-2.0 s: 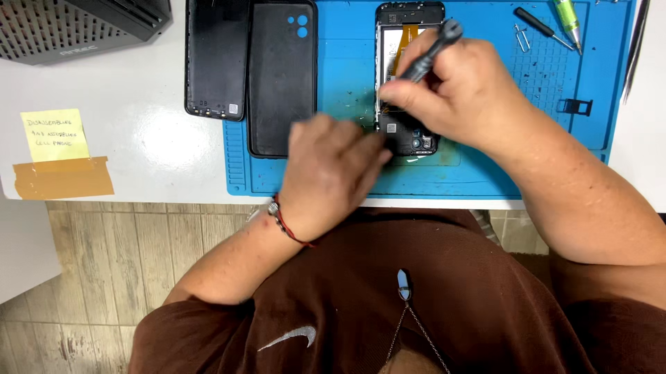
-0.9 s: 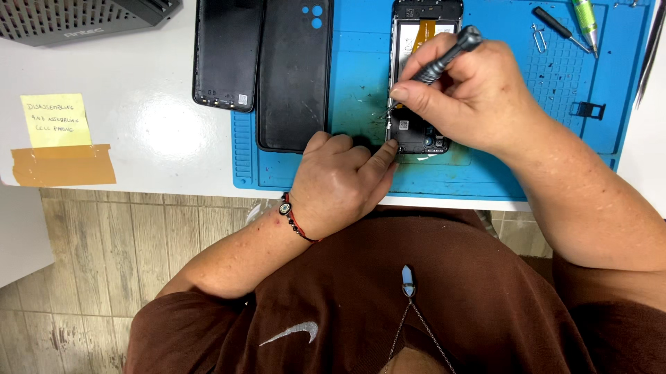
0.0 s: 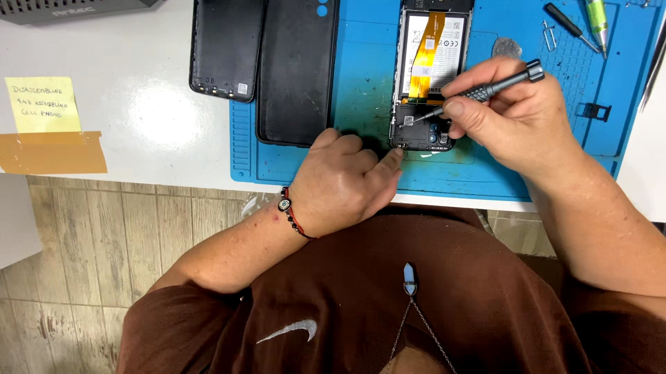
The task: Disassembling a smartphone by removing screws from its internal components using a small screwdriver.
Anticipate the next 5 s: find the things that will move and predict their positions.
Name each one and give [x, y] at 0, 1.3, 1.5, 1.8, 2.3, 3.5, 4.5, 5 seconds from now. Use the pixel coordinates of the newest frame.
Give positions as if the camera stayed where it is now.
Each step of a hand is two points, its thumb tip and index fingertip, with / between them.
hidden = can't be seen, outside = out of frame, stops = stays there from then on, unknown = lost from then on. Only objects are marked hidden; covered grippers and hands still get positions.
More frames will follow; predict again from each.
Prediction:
gray precision screwdriver: [479, 95] [467, 112] [468, 113] [467, 118] [463, 123] [462, 129] [461, 129] [423, 153]
left hand: [397, 170]/[397, 151] [402, 183]/[398, 161] [402, 182]/[400, 161] [402, 180]/[399, 161] [402, 181]/[399, 161] [396, 163]/[394, 146] [395, 163]/[394, 145] [380, 157]/[391, 145]
right hand: [448, 104]/[449, 89] [434, 129]/[434, 109] [433, 132]/[436, 111] [432, 133]/[435, 113] [428, 136]/[434, 117] [423, 140]/[432, 123] [423, 140]/[432, 124] [395, 165]/[414, 144]

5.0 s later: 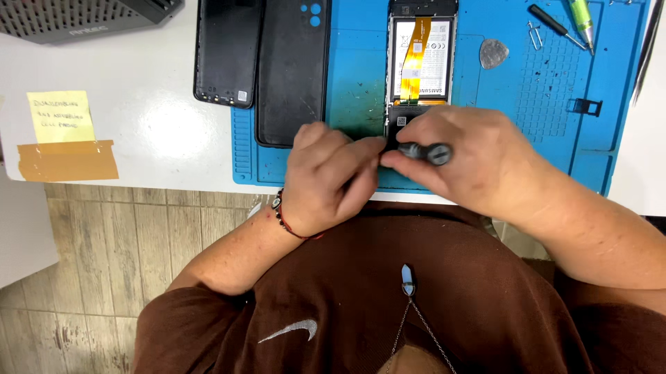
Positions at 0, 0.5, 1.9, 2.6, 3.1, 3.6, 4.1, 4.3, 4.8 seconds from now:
gray precision screwdriver: [414, 152] [431, 140] [414, 144] [421, 131] [429, 126] [561, 92] [452, 138] stops
left hand: [372, 155]/[382, 143] [432, 152]/[428, 137] [423, 162]/[430, 132] [422, 143]/[437, 130] [386, 127]/[401, 103] [383, 154]/[395, 142] [385, 157]/[392, 131] stops
right hand: [388, 163]/[405, 143] [426, 131]/[440, 134] [394, 157]/[430, 139] [391, 146]/[425, 127] [395, 137]/[434, 120] [531, 90]/[562, 75] [420, 146]/[442, 127] stops

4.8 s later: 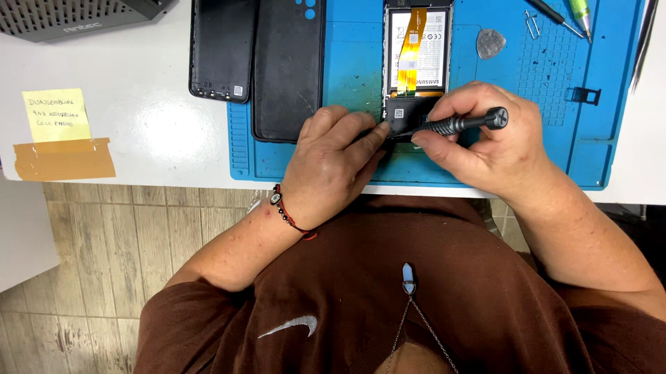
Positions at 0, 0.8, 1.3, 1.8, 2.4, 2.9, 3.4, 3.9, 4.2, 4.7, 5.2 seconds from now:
gray precision screwdriver: [450, 126] [455, 138] [645, 37] [627, 56] [542, 116] [529, 125] [530, 125] [470, 138] [461, 140] [455, 151] [453, 155]
left hand: [383, 148]/[388, 124] [390, 148]/[388, 139] [454, 79]/[435, 74] [457, 42]/[464, 56] [384, 155]/[381, 147] [388, 157]/[383, 147] [387, 157]/[383, 146] [381, 159]/[378, 143] [380, 161]/[378, 147] stops
right hand: [416, 133]/[438, 117] [419, 147]/[443, 126] [626, 19]/[650, 22] [595, 41]/[611, 36] [503, 117]/[540, 103] [491, 124]/[524, 114] [490, 123]/[523, 112] [444, 141]/[460, 126] [433, 143]/[452, 128] [425, 154]/[445, 138] [421, 157]/[444, 145]

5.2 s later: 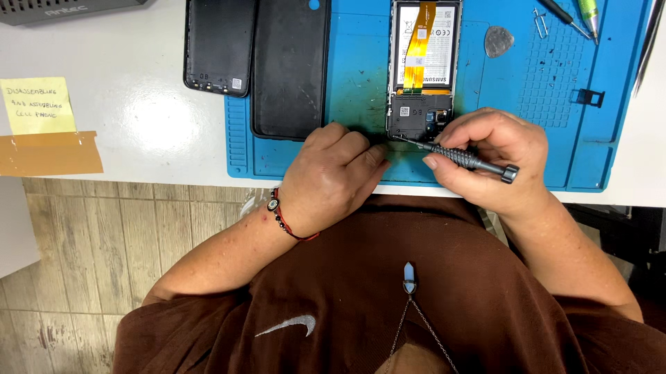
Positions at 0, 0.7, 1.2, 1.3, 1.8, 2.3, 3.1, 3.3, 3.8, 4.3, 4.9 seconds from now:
gray precision screwdriver: [460, 158] [459, 154] [450, 150] [444, 148] [427, 118] [426, 125] [430, 130] [428, 118] [425, 138] [431, 127] [422, 126]
left hand: [389, 161]/[383, 150] [389, 162]/[385, 143] [389, 160]/[391, 133] [388, 158]/[389, 132] [404, 141]/[405, 129] [417, 137]/[406, 140] [407, 135]/[403, 150] [412, 156]/[420, 117] [416, 150]/[418, 149] [411, 140]/[419, 121] [411, 138]/[424, 127]
right hand: [427, 159]/[451, 147] [424, 153]/[446, 142] [414, 148]/[439, 142] [409, 150]/[435, 142] [366, 127]/[438, 118] [420, 138]/[402, 126] [420, 137]/[403, 132] [395, 143]/[412, 114] [437, 136]/[402, 132] [394, 133]/[436, 118] [425, 135]/[408, 122]

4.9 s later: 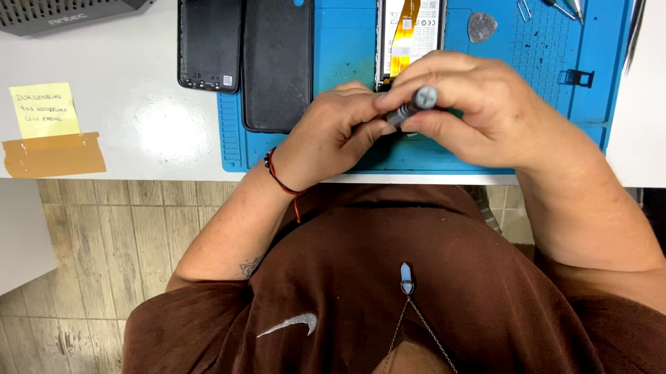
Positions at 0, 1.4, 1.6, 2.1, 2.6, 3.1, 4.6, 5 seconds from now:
gray precision screwdriver: [403, 112] [614, 45] [600, 38] [656, 45] [626, 46] [611, 42] [538, 78] [523, 104]
left hand: [395, 126]/[407, 114] [378, 147]/[387, 121] [372, 145]/[384, 129] [379, 145]/[386, 125] [376, 145]/[385, 124] [377, 145]/[382, 126] [376, 146]/[374, 134] [383, 147]/[382, 133]
right hand: [404, 119]/[387, 108] [597, 30]/[595, 24] [574, 34]/[588, 20] [622, 37]/[637, 25] [609, 36]/[625, 30] [602, 34]/[610, 24] [524, 81]/[547, 62] [515, 113]/[523, 91]

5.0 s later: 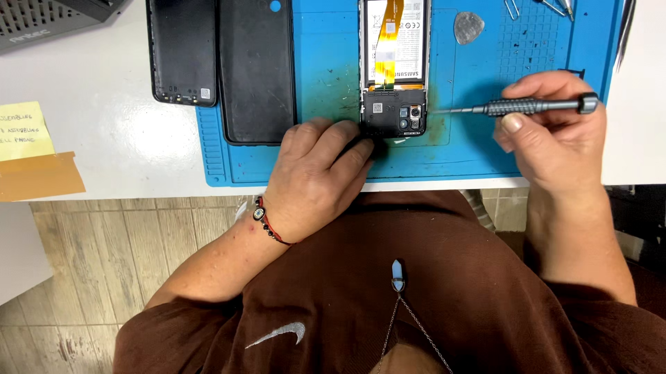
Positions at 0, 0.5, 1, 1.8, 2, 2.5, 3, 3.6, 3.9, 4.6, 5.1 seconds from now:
gray precision screwdriver: [512, 107] [476, 123] [471, 123] [466, 129] [461, 131] [454, 137] [424, 122] [428, 129] [434, 114] [520, 111] [663, 26]
left hand: [370, 156]/[368, 142] [369, 155]/[387, 134] [368, 158]/[387, 134] [367, 157]/[386, 135] [368, 156]/[387, 134] [368, 158]/[387, 134] [408, 148]/[400, 137] [425, 137]/[410, 136] [388, 117]/[402, 106] [378, 124]/[398, 123] [385, 142]/[401, 137]
right hand: [504, 117]/[512, 92] [472, 124]/[478, 111] [460, 124]/[468, 111] [449, 131]/[461, 116] [443, 134]/[456, 119] [428, 138]/[448, 128] [378, 118]/[450, 132] [425, 133]/[411, 125] [400, 136]/[452, 116] [475, 106]/[466, 103] [640, 28]/[656, 15]

